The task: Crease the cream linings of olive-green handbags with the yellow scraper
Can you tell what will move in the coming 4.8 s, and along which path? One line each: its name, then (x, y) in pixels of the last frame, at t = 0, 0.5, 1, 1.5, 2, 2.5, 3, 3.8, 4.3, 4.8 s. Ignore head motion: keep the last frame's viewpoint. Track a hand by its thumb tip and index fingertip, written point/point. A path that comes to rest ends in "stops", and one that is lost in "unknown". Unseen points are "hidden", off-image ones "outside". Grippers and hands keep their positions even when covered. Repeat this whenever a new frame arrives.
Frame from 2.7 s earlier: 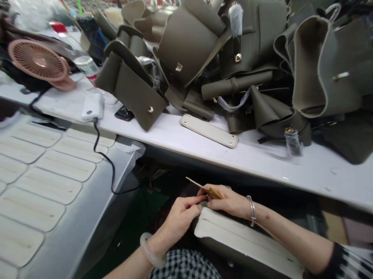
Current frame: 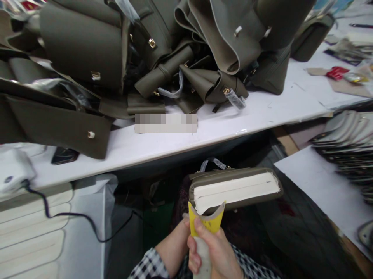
olive handbag with exposed cream bottom lining: (236, 190) (236, 191) (242, 189) (243, 185) (246, 188) (249, 189) (245, 197) (240, 199) (237, 194) (237, 191)
yellow scraper: (205, 231) (207, 231) (214, 227) (213, 221) (218, 228) (224, 228) (241, 238) (228, 240) (224, 231) (229, 218)
right hand: (198, 215)/(186, 222) (197, 214)/(187, 225) (198, 215)/(192, 234) (198, 215)/(193, 236) (208, 220)/(197, 239) (208, 213)/(204, 238) (227, 217)/(221, 232) (217, 231)/(216, 246) (213, 225)/(220, 248) (218, 216)/(216, 232)

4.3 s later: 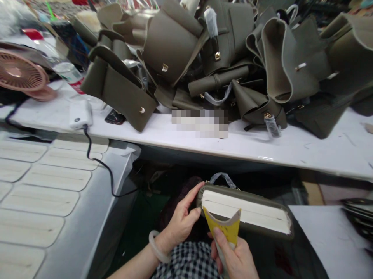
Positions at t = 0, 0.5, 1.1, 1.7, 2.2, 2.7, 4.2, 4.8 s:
olive handbag with exposed cream bottom lining: (247, 210) (247, 209) (248, 212) (239, 210) (244, 212) (235, 212) (227, 212) (233, 212)
yellow scraper: (224, 236) (231, 231) (229, 230) (294, 223) (308, 149) (312, 157) stops
left hand: (203, 207)/(204, 183) (201, 208)/(200, 185) (201, 208)/(202, 183) (202, 200)/(204, 183) (203, 193)/(208, 181) (204, 189)/(206, 183) unknown
right hand: (214, 227)/(211, 252) (219, 222)/(210, 236) (219, 218)/(210, 236) (280, 208)/(267, 205) (302, 151)/(297, 152) (311, 188)/(287, 189) (285, 211)/(272, 200) (285, 208)/(273, 199)

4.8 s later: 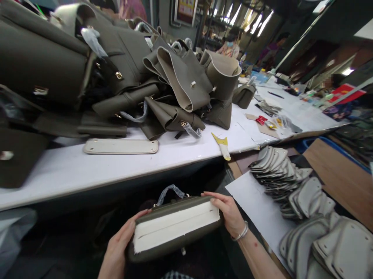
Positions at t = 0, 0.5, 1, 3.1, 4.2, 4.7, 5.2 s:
olive handbag with exposed cream bottom lining: (177, 226) (182, 223) (181, 225) (177, 215) stops
oblong olive base panel with cream underside: (121, 146) (121, 146) (121, 146) (181, 228) (178, 223) (177, 224) (179, 221)
left hand: (134, 219)/(146, 211) (135, 218)/(150, 210) (132, 219)/(147, 208) (138, 233)/(132, 250) (136, 226)/(128, 245) unknown
right hand: (211, 198)/(204, 194) (211, 195)/(203, 192) (196, 181)/(191, 175) (221, 204)/(223, 212) (217, 204)/(220, 212) stops

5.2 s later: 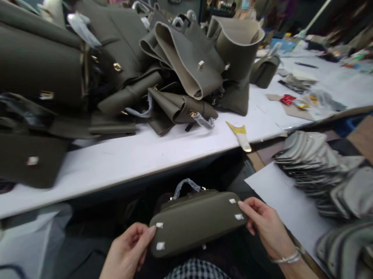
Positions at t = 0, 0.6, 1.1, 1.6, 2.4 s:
olive handbag with exposed cream bottom lining: (195, 213) (195, 213) (195, 213) (194, 219) (201, 239)
right hand: (240, 202)/(244, 212) (237, 204)/(242, 211) (239, 200)/(244, 212) (239, 201)/(244, 209) (235, 209)/(230, 196)

